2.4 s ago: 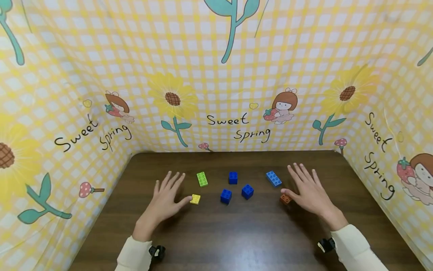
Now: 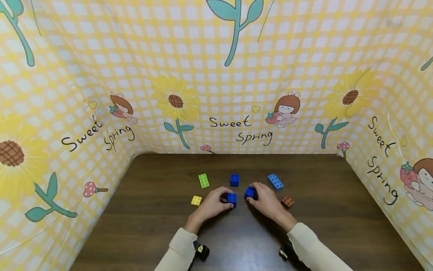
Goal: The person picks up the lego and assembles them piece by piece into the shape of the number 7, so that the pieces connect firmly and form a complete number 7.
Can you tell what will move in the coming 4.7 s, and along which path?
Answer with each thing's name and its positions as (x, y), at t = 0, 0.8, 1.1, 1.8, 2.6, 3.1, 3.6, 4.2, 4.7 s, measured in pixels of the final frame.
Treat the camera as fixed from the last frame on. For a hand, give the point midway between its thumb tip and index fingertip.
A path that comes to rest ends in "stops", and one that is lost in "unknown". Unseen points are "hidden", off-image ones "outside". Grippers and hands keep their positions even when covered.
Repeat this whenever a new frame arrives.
dark blue square brick: (232, 199) (239, 199) (241, 200) (242, 202) (242, 202) (242, 203) (242, 203) (244, 204) (247, 204)
left hand: (226, 198) (232, 198) (235, 197) (237, 198) (236, 199) (236, 199) (232, 192) (226, 176) (226, 174)

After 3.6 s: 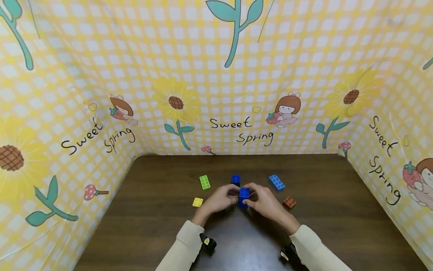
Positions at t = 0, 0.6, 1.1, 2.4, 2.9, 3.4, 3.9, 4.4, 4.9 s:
left hand: (233, 193) (227, 177) (227, 176) (231, 178) (231, 177) (235, 181) (235, 184) stops

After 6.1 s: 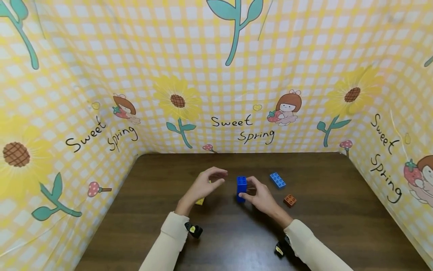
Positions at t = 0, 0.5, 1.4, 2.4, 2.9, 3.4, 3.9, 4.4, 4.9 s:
lime green flat brick: (206, 179) (206, 179) (205, 181) (207, 175) (217, 171) (227, 172) (237, 177) stops
left hand: (219, 175) (199, 174) (202, 181) (204, 175) (214, 172) (225, 174) (234, 178) stops

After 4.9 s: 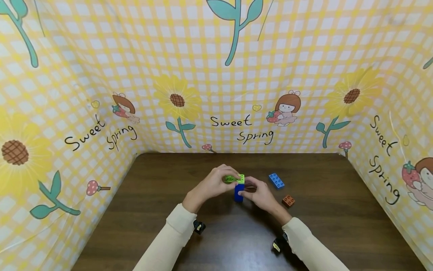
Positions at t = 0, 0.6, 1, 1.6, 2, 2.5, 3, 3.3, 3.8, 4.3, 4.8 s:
small yellow flat brick: (198, 199) (198, 199) (198, 199) (198, 199) (198, 199) (198, 200) (198, 201) (198, 198) (200, 194) (209, 189) (227, 188)
light blue long brick: (277, 181) (277, 181) (277, 181) (277, 181) (277, 181) (274, 180) (274, 182) (273, 182) (274, 179) (270, 175) (259, 177)
left hand: (232, 181) (232, 180) (231, 179) (205, 182) (192, 193) (193, 199) (195, 199) (196, 197) (197, 193) (203, 188) (220, 186)
right hand: (231, 185) (231, 185) (231, 185) (236, 186) (245, 182) (262, 177) (262, 181) (263, 180) (265, 175) (259, 173) (248, 175)

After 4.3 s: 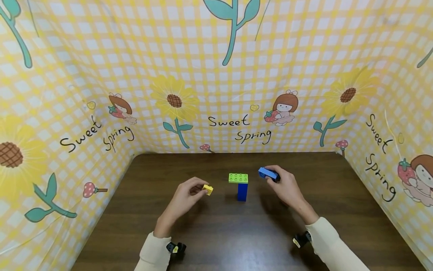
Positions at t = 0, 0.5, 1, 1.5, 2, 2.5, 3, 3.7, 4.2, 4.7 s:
small yellow flat brick: (208, 189) (226, 188) (239, 187) (240, 187) (240, 186) (239, 188) (237, 188) hidden hidden hidden
light blue long brick: (269, 174) (258, 177) (248, 182) (247, 182) (247, 184) (246, 185) (244, 186) (236, 184) (225, 174) (227, 172)
left hand: (202, 188) (218, 186) (230, 184) (231, 182) (231, 184) (230, 185) (228, 185) (233, 178) (224, 173) (225, 171)
right hand: (258, 172) (247, 174) (237, 179) (236, 180) (233, 183) (232, 185) (230, 186) (225, 183) (233, 174) (232, 178)

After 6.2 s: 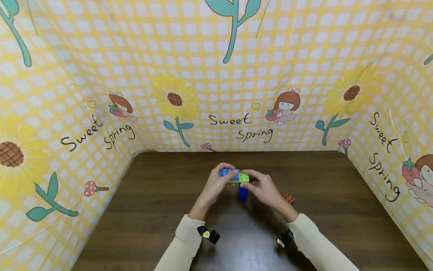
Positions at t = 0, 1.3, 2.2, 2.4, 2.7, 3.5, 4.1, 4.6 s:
orange-brown square brick: (289, 198) hidden (286, 197) (286, 197) (282, 195) (252, 174) (244, 175) (244, 175)
right hand: (233, 177) (253, 178) (277, 197) (276, 196) (271, 194) (242, 175) (234, 176) (233, 176)

